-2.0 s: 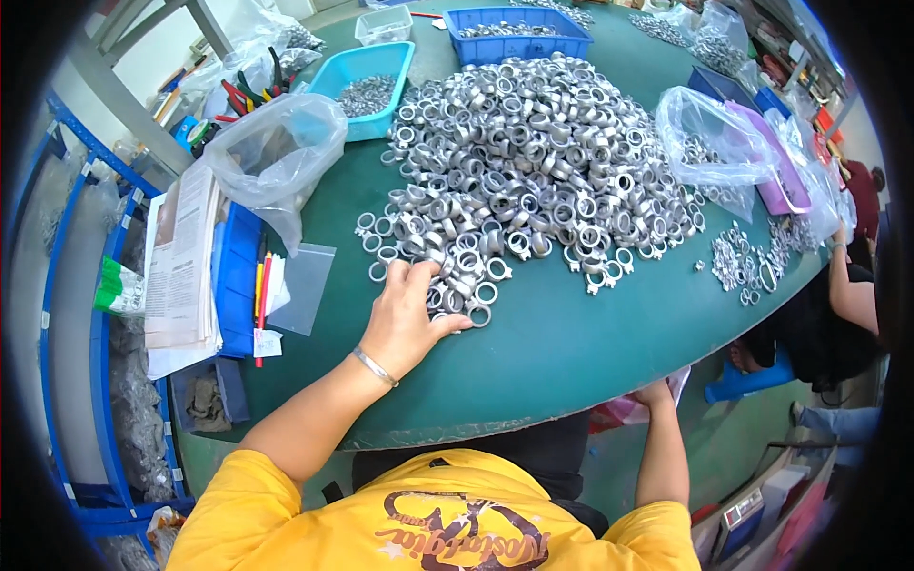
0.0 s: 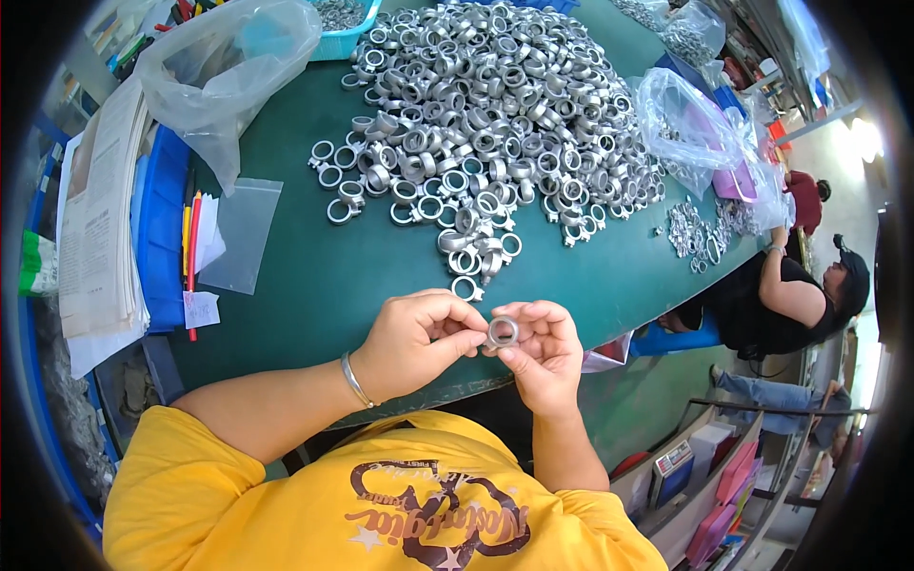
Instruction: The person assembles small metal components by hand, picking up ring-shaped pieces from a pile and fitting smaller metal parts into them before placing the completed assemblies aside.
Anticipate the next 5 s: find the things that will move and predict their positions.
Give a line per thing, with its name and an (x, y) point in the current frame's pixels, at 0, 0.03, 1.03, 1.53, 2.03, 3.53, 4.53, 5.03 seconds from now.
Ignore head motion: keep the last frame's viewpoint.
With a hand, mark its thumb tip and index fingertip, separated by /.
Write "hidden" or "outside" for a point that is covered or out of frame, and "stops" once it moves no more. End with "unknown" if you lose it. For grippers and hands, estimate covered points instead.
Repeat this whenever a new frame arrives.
silver metal ring: (491, 264) (491, 264) (491, 264) (492, 264) (483, 301) (449, 317) hidden hidden
silver metal ring: hidden hidden hidden hidden (490, 249) (490, 249) (483, 306) (493, 306)
left hand: (476, 339)/(481, 330) (476, 338)/(481, 329) (473, 316)/(487, 305) (454, 301)/(454, 293) (470, 326)/(470, 314) (449, 283)/(470, 293) (472, 328)/(471, 317) (471, 314)/(468, 316)
right hand: (502, 352)/(523, 310) (503, 352)/(524, 310) (489, 347)/(528, 316) (490, 283)/(499, 277) (491, 313)/(497, 300) (503, 301)/(508, 294) (504, 302)/(504, 285) (508, 316)/(505, 287)

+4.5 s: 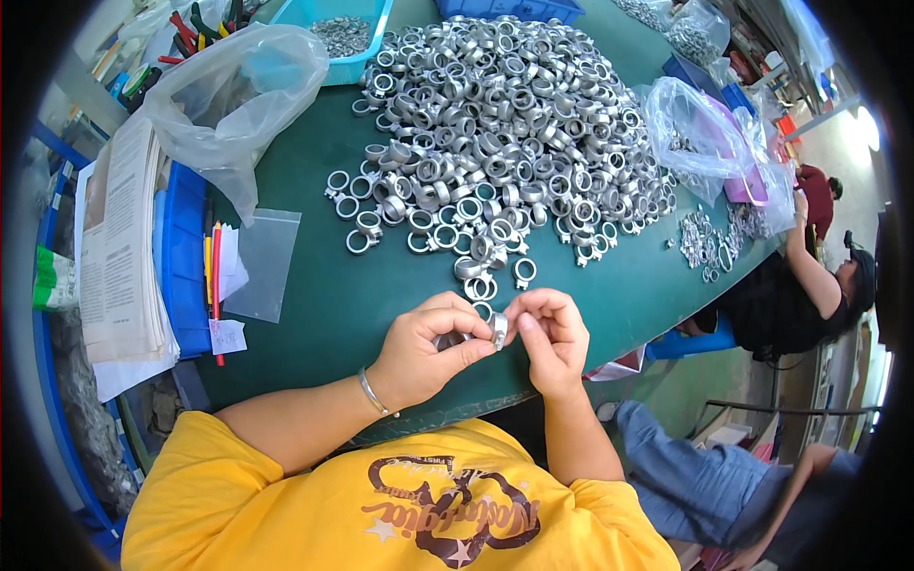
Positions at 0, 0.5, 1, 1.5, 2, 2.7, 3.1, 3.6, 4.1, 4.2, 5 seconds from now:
silver metal ring: (498, 330) (508, 330) (502, 324) (509, 318) (462, 345) hidden hidden hidden hidden hidden hidden
silver metal ring: (524, 270) (524, 270) (524, 270) (524, 270) (524, 271) (500, 332) (500, 335) (502, 340) (492, 343) (492, 343) hidden
handful of silver rings: (448, 340) (448, 337) (450, 339) (443, 331) (442, 354) (451, 346) (455, 341) (457, 346) (453, 336) (453, 336) (437, 314)
left hand: (488, 349)/(487, 340) (487, 338)/(484, 339) (489, 338)/(489, 342) (483, 331)/(485, 334) (471, 312)/(486, 325) (485, 335)/(492, 337) (486, 352)/(489, 343) (484, 351)/(484, 340) (488, 341)/(493, 329) (486, 338)/(494, 327) (474, 310)/(478, 303)
right hand: (518, 324)/(518, 308) (521, 339)/(519, 311) (517, 322)/(511, 306) (512, 337)/(530, 305) (536, 292)/(532, 280) (493, 351)/(507, 341) (511, 347)/(516, 333) (500, 353)/(507, 315) (492, 354)/(506, 328) (492, 365)/(512, 331) (492, 314)/(500, 294)

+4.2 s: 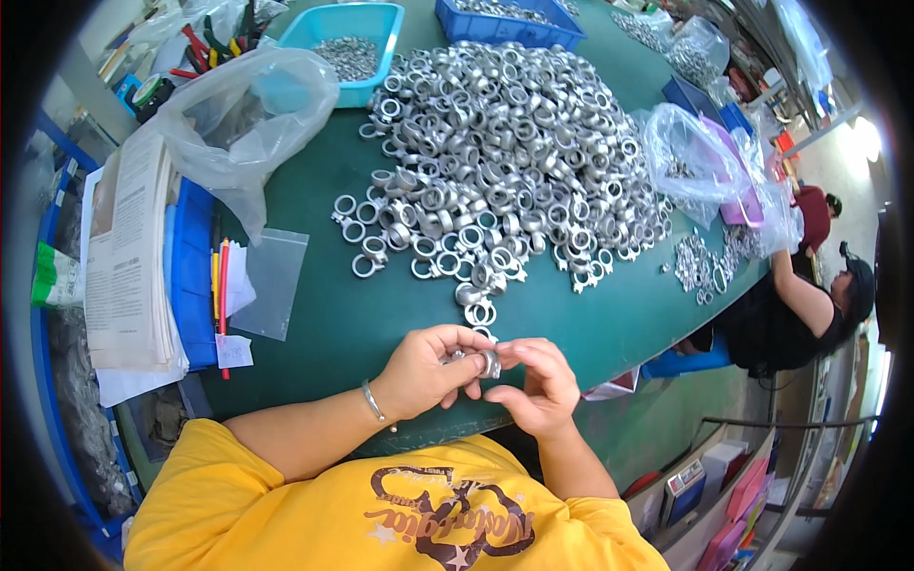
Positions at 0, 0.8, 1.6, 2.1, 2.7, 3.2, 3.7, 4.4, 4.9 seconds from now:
silver metal ring: hidden (487, 318) (498, 349) (496, 357) (496, 352) (498, 359) (497, 360) (694, 187) hidden
handful of silver rings: (453, 357) (438, 336) (450, 354) (455, 359) (452, 358) (450, 362) (448, 360) outside outside
left hand: (484, 359)/(492, 349) (473, 333)/(478, 326) (480, 362)/(479, 350) (488, 373)/(482, 356) (484, 366)/(483, 352) (479, 361)/(490, 354) (474, 356)/(483, 351) outside unknown
right hand: (490, 385)/(509, 353) (491, 336)/(499, 318) (505, 367)/(523, 331) (498, 372)/(519, 346) (497, 365)/(512, 355) (500, 367)/(516, 368) (497, 368)/(514, 372) (696, 176)/(697, 177) (492, 293)/(497, 283)

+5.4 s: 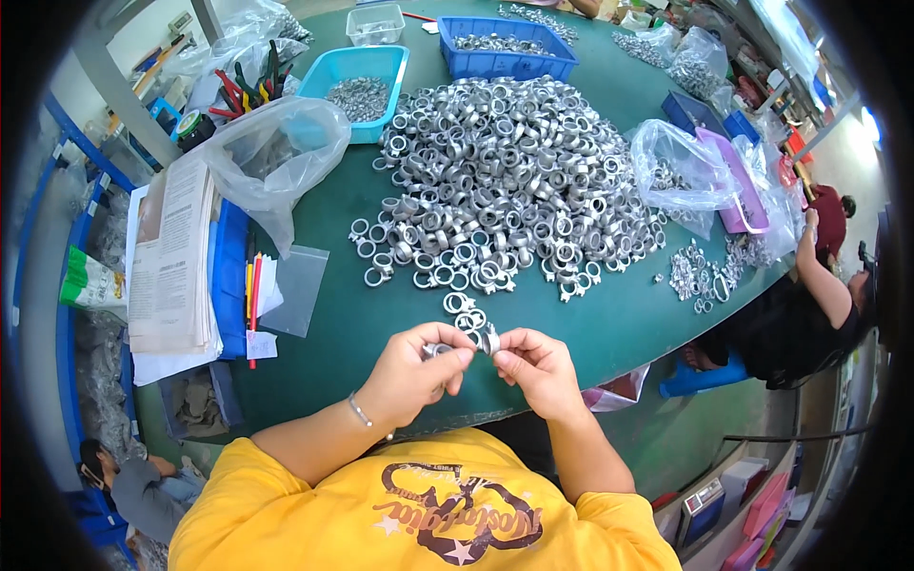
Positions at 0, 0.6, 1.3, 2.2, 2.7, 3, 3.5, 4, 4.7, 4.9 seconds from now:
silver metal ring: (490, 340) (486, 367) (497, 359) (420, 375) hidden hidden hidden hidden hidden hidden
silver metal ring: hidden hidden hidden (475, 317) (468, 347) (468, 349) (473, 355) (461, 362) (436, 369) hidden
handful of silver rings: (436, 351) (445, 374) (442, 364) (435, 373) (433, 362) (433, 367) (432, 367) (429, 376) (421, 383) (433, 372)
left hand: (469, 356)/(471, 353) (478, 382)/(476, 375) (470, 368)/(472, 368) (441, 335)/(453, 345) (462, 366)/(460, 359) (462, 372)/(458, 361) (460, 370)/(460, 358) (449, 353)/(462, 348) (438, 343)/(444, 347) (451, 354)/(459, 352)
right hand: (496, 355)/(492, 346) (491, 372)/(490, 365) (507, 375)/(513, 341) (464, 317)/(467, 303) (472, 358)/(469, 349) (478, 354)/(469, 335) (472, 366)/(472, 339) (462, 378)/(466, 364) (473, 352)/(482, 320) (475, 365)/(489, 323)

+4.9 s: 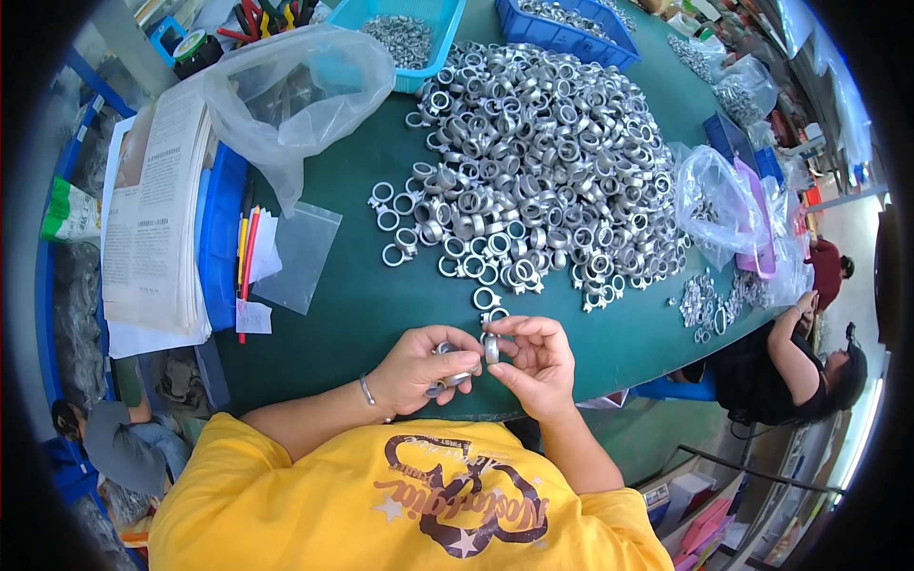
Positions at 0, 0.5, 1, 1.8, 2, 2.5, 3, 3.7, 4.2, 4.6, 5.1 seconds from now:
silver metal ring: (491, 348) (490, 353) (492, 363) (510, 353) (688, 218) hidden hidden hidden hidden hidden hidden
handful of silver rings: (447, 371) (451, 365) (455, 374) (444, 368) (440, 354) (560, 381) (617, 390) hidden hidden hidden hidden
silver metal ring: hidden hidden hidden hidden hidden hidden hidden hidden hidden (498, 348) (497, 372)
left hand: (471, 355)/(477, 352) (481, 375)/(483, 367) (482, 382)/(486, 371) (472, 374)/(474, 367) (470, 360)/(469, 357) (573, 369)/(582, 360) (470, 291)/(476, 285) (428, 253)/(420, 220) (462, 302)/(461, 273) (460, 341)/(458, 322) (488, 393)/(488, 384)
right hand: (493, 370)/(517, 329) (512, 357)/(512, 336) (491, 373)/(492, 350) (519, 346)/(505, 334) (689, 228)/(675, 222) (572, 315)/(547, 301) (626, 374)/(621, 372) (579, 354)/(581, 355) (533, 356)/(541, 359) (504, 346)/(509, 338) (514, 371)/(511, 355)

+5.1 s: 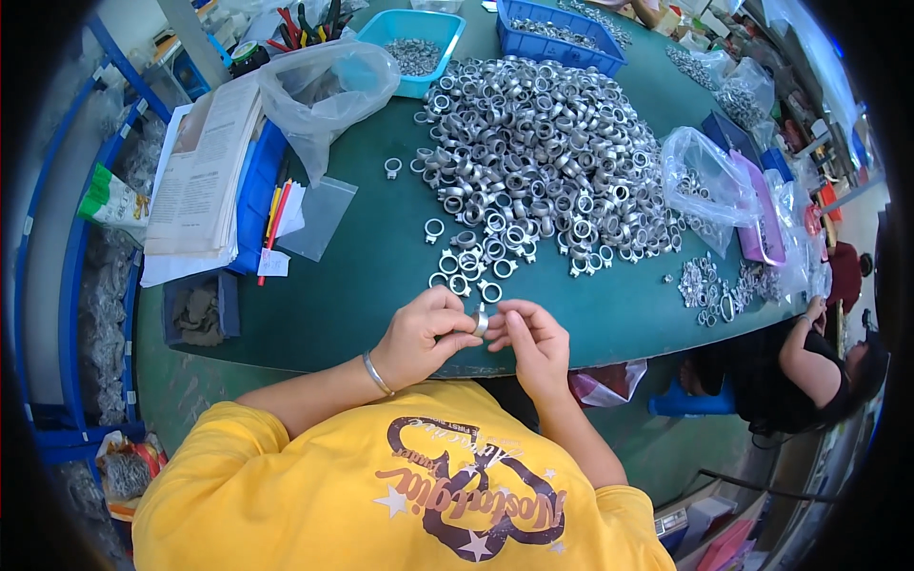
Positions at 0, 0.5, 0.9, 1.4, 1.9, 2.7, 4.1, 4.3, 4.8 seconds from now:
silver metal ring: (481, 321) (478, 340) (473, 344) (476, 343) (459, 344) hidden hidden hidden hidden
silver metal ring: (490, 291) (490, 291) (490, 291) (490, 291) (490, 291) (475, 334) (492, 319) (497, 318) (443, 331)
left hand: (473, 343)/(471, 330) (468, 341)/(469, 326) (466, 349)/(466, 332) (465, 359)/(470, 334) (450, 329)/(468, 335) (464, 342)/(467, 326) (480, 337)/(482, 325) (475, 326)/(485, 319) (445, 307)/(455, 310)
right hand: (499, 323)/(496, 308) (479, 354)/(482, 337) (478, 356)/(478, 337) (474, 342)/(464, 342) (483, 333)/(481, 325) (480, 342)/(506, 327) (496, 317)/(494, 307) (496, 326)/(497, 317) (514, 272)/(522, 276)

